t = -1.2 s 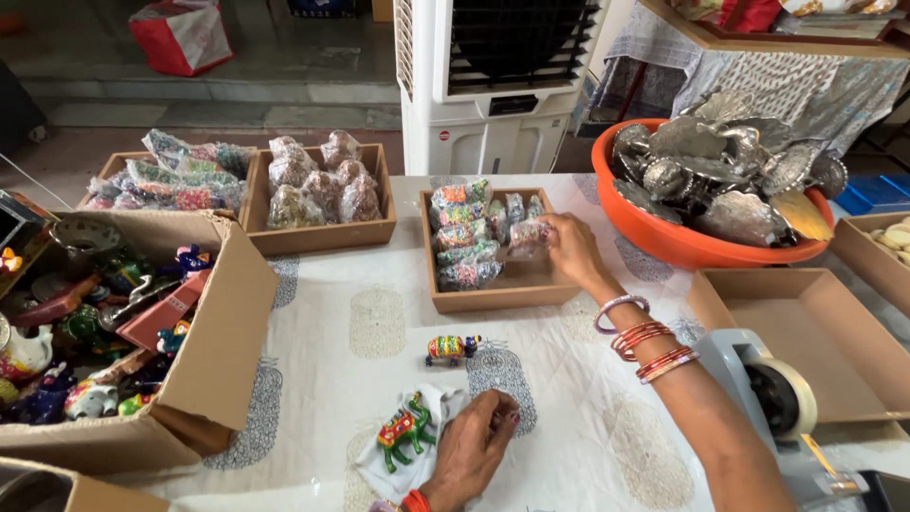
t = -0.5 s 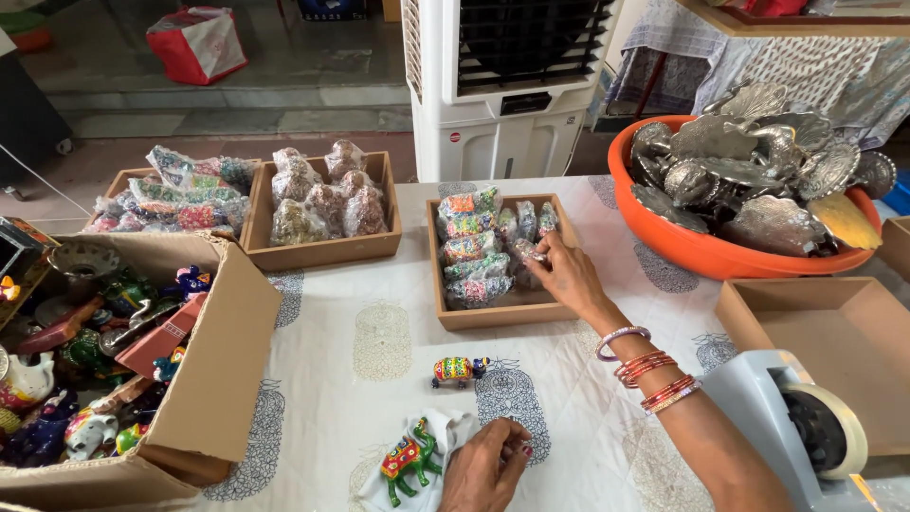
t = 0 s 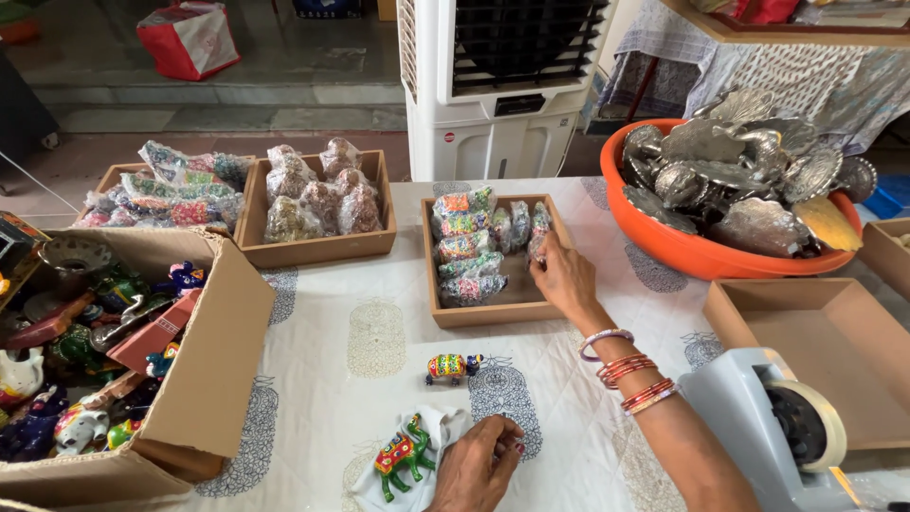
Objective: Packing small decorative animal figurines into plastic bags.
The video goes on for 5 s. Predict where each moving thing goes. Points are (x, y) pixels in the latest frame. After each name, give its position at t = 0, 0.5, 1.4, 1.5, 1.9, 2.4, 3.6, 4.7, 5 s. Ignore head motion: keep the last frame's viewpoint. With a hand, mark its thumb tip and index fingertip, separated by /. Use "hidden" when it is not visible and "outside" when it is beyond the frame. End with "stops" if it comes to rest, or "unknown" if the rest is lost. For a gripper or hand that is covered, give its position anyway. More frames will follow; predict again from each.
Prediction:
small clear plastic bag: hidden hidden hidden hidden hidden hidden (746, 511) outside outside
left hand: (516, 450)/(513, 435) (514, 454)/(512, 439) (521, 451)/(519, 432) (524, 448)/(524, 429) (520, 462)/(520, 445) (518, 456)/(517, 440) (520, 460)/(522, 447) (523, 463)/(526, 453) (523, 463)/(526, 453)
right hand: (532, 262)/(546, 248) (530, 272)/(553, 238) (529, 272)/(551, 239) (528, 290)/(552, 248) (657, 490)/(633, 458) outside outside outside outside

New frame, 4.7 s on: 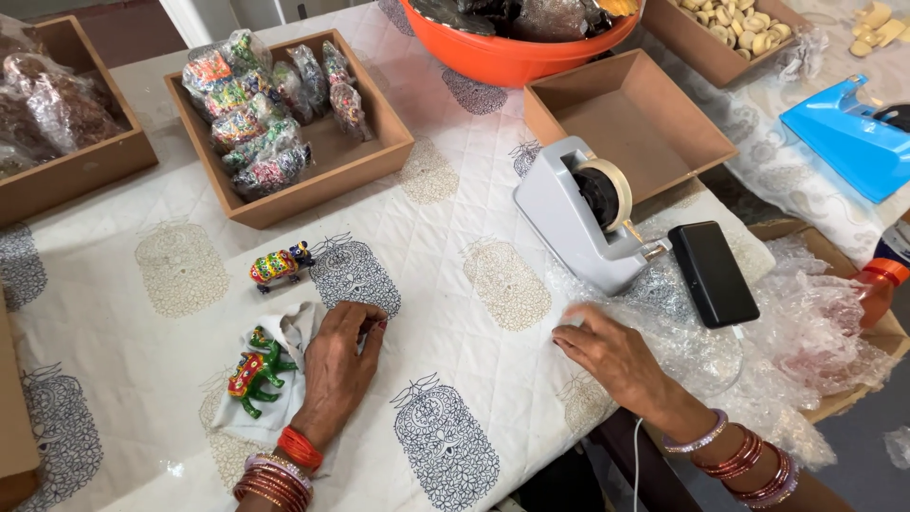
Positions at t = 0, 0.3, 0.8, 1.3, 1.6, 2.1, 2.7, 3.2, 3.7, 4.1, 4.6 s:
small clear plastic bag: (567, 302) (566, 298) (569, 306) (488, 379) (469, 368) (456, 352) (438, 344) (441, 350) (443, 350) (450, 346) (452, 333)
left hand: (379, 325)/(379, 316) (379, 326)/(379, 316) (378, 328)/(379, 318) (462, 405)/(474, 372) (445, 382)/(451, 367) (449, 359)/(454, 351) (424, 342)/(437, 340) (429, 346)/(444, 344) (430, 345)/(436, 344) stops
right hand: (561, 345)/(559, 332) (560, 337)/(556, 295) (570, 338)/(572, 331) (508, 355)/(493, 374) (484, 364)/(463, 356) (467, 349)/(454, 340) (474, 348)/(439, 338) (464, 349)/(446, 343) (464, 349)/(448, 341) (457, 350)/(452, 336) (477, 319)/(466, 303)

